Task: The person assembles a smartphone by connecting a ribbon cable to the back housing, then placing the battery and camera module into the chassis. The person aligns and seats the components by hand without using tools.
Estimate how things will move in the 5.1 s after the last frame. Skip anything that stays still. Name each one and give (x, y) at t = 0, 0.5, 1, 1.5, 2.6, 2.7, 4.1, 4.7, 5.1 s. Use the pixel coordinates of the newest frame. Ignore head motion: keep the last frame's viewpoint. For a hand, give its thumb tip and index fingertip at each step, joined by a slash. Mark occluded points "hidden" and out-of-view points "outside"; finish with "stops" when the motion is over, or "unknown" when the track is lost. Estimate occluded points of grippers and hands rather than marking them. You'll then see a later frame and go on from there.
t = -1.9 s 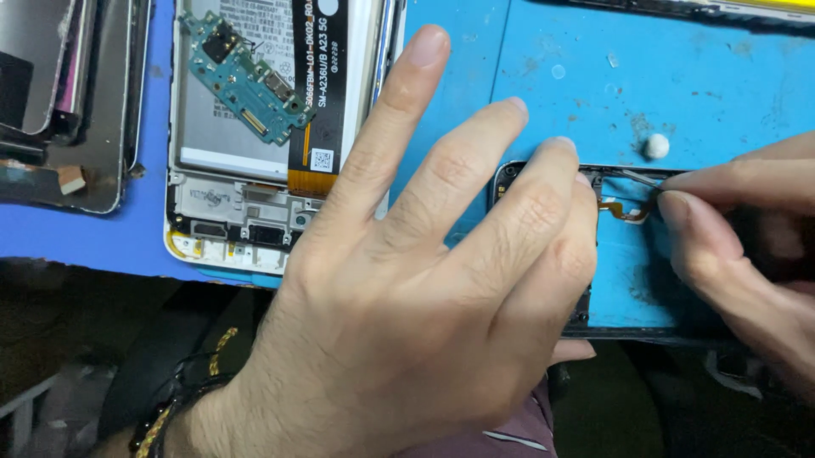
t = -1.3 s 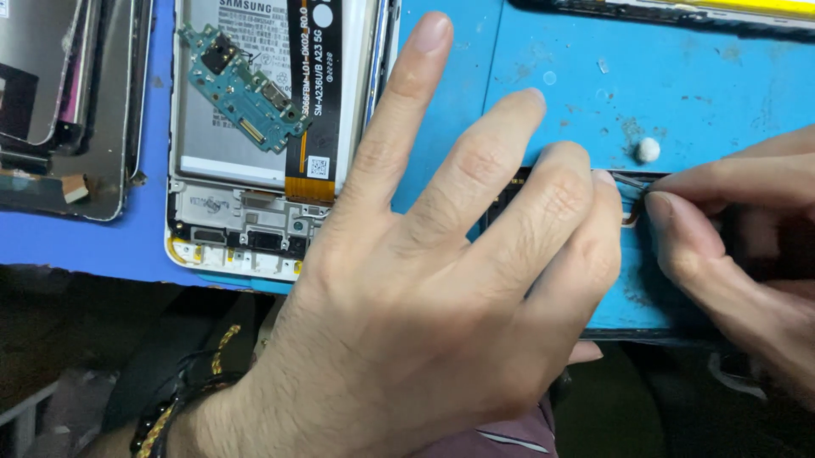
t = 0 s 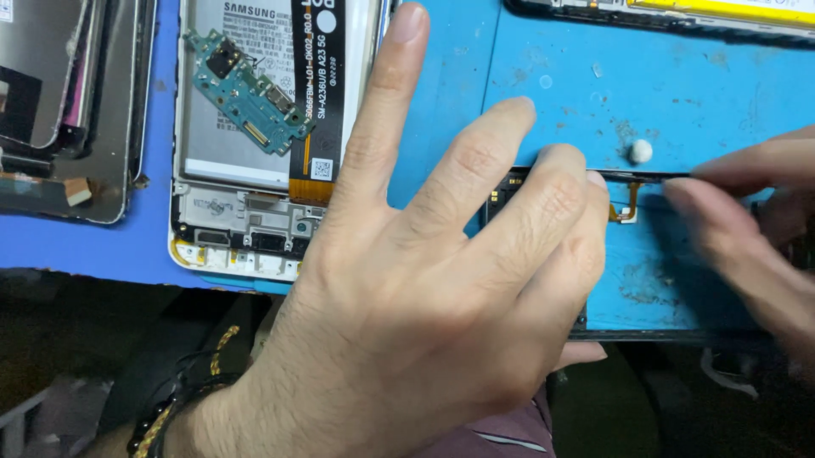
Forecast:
black phone housing frame with orange ribbon cable: (657, 254) (655, 250) (659, 251) (662, 251) (663, 253) (665, 254) (663, 252) (637, 259) (657, 265)
right hand: (686, 217)/(678, 190) (669, 224)/(670, 147) (748, 165)/(733, 130) (696, 197)/(683, 160) (679, 190)/(687, 154) (687, 190)/(676, 182) (717, 230)/(655, 186) (704, 262)/(637, 204) (715, 237)/(682, 177)

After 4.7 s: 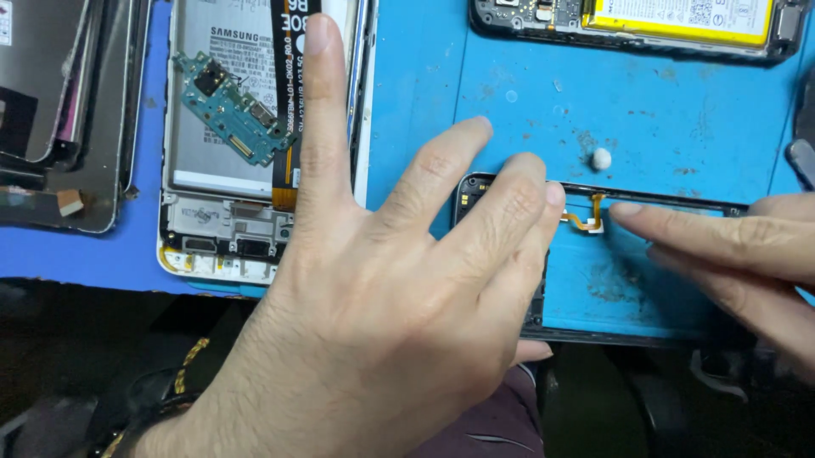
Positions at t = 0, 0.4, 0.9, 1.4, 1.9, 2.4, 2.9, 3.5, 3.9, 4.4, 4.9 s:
black phone housing frame with orange ribbon cable: (618, 265) (628, 268) (630, 278) (654, 267) (642, 280) (622, 274) (631, 267) (643, 256) (653, 298) (677, 334) (686, 342)
left hand: (573, 237)/(570, 173) (562, 302)/(557, 194) (576, 292)/(652, 208) (575, 227)/(636, 225) (648, 309)/(680, 230) (689, 284)/(708, 260) (695, 277)/(702, 263) (725, 286)/(728, 176) outside/(533, 68) outside/(593, 132) outside/(607, 141)
right hand: (684, 268)/(620, 213) (694, 244)/(661, 188) (656, 273)/(661, 215) (737, 282)/(720, 236) (750, 294)/(702, 293) (711, 288)/(681, 281) (719, 305)/(680, 282) (686, 283)/(709, 226) (703, 223)/(682, 227) (672, 266)/(645, 267) (688, 259)/(645, 264)

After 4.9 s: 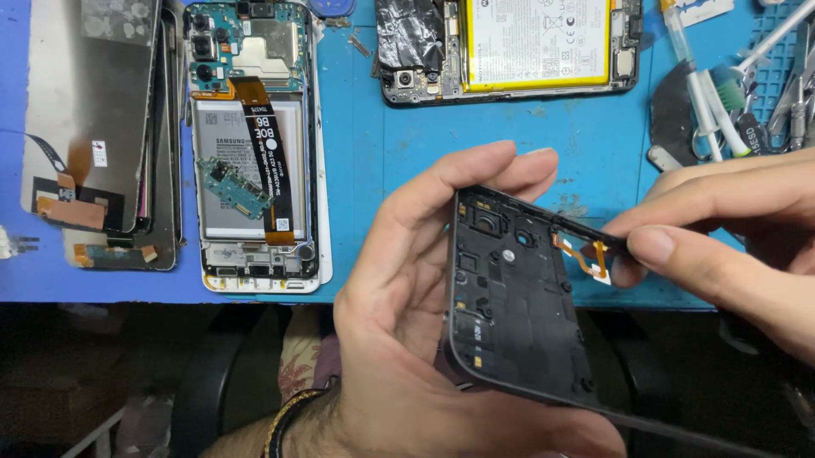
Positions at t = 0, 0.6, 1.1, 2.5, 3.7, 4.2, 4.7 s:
black phone housing frame with orange ribbon cable: (618, 331) (622, 340) (635, 331) (619, 311) (648, 360) (656, 359) (659, 349)
left hand: (593, 443)/(494, 154) (597, 441)/(506, 161) (620, 456)/(539, 195) (573, 392)/(559, 278) (561, 394)/(558, 229) (567, 409)/(566, 221) outside/(568, 206)
right hand: (645, 245)/(606, 254) (636, 262)/(600, 248) (622, 270)/(622, 226) (650, 278)/(680, 227) unknown

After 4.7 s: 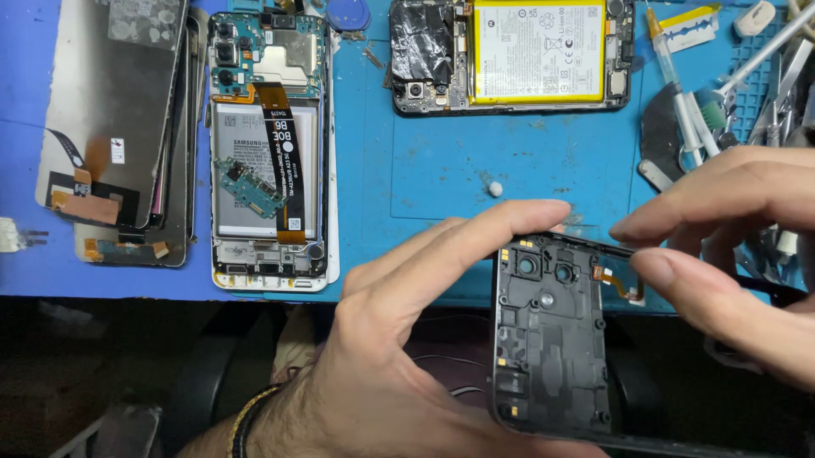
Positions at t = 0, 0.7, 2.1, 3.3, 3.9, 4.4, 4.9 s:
black phone housing frame with orange ribbon cable: (649, 350) (636, 336) (581, 270) (590, 262) (596, 264) (593, 263) (572, 254)
open smartphone with yellow-edged battery: (511, 53) (511, 53) (511, 53) (551, 8) (535, 13) (541, 12) (547, 21)
left hand: (594, 451)/(562, 212) outside/(549, 209) (520, 356)/(480, 192) (536, 72)/outside (523, 100)/outside (530, 101)/outside (536, 93)/outside
right hand: (649, 281)/(638, 238) (655, 266)/(634, 217) (664, 336)/(650, 198) (671, 335)/(685, 215) (674, 338)/(698, 216) (670, 338)/(687, 220) (649, 329)/(668, 209)

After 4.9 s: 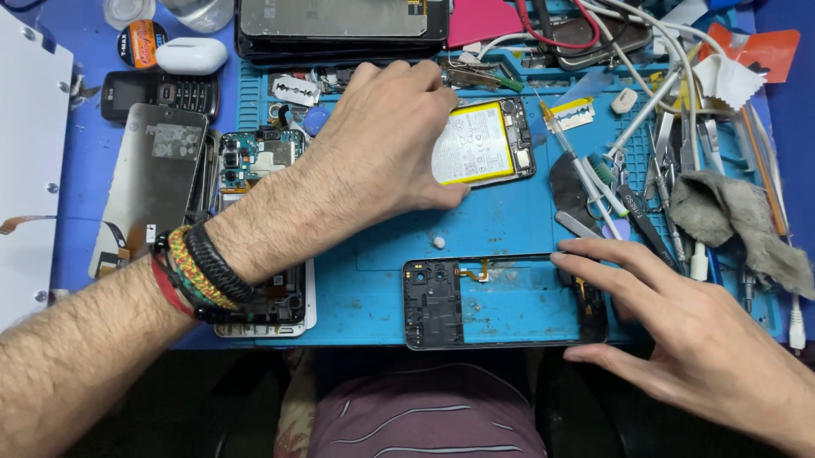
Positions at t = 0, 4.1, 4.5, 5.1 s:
black phone housing frame with orange ribbon cable: (504, 302) hidden hidden (671, 257)
open smartphone with yellow-edged battery: (446, 148) (408, 290) (408, 289) (397, 276)
left hand: (454, 189)/(442, 111) (418, 336)/(431, 266) (429, 331)/(433, 242) (418, 324)/(388, 241)

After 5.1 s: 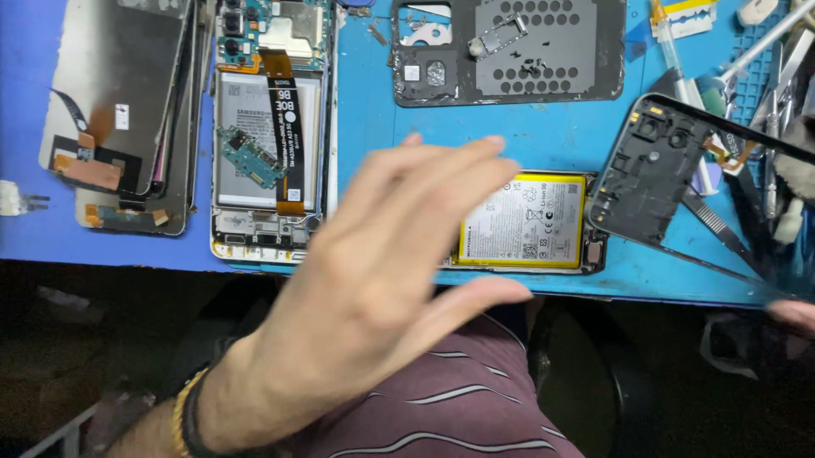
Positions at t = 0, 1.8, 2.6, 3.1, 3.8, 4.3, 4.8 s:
black phone housing frame with orange ribbon cable: (713, 204) hidden (645, 165) stops
open smartphone with yellow-edged battery: (490, 219) (495, 209) (489, 211) (486, 212) (489, 213) (493, 217) (511, 223)
left hand: (503, 283)/(497, 169) (438, 252)/(427, 207) (466, 253)/(428, 179) (464, 249)/(429, 183) (464, 254)/(431, 182) (464, 261)/(434, 186) (492, 286)/(466, 189)

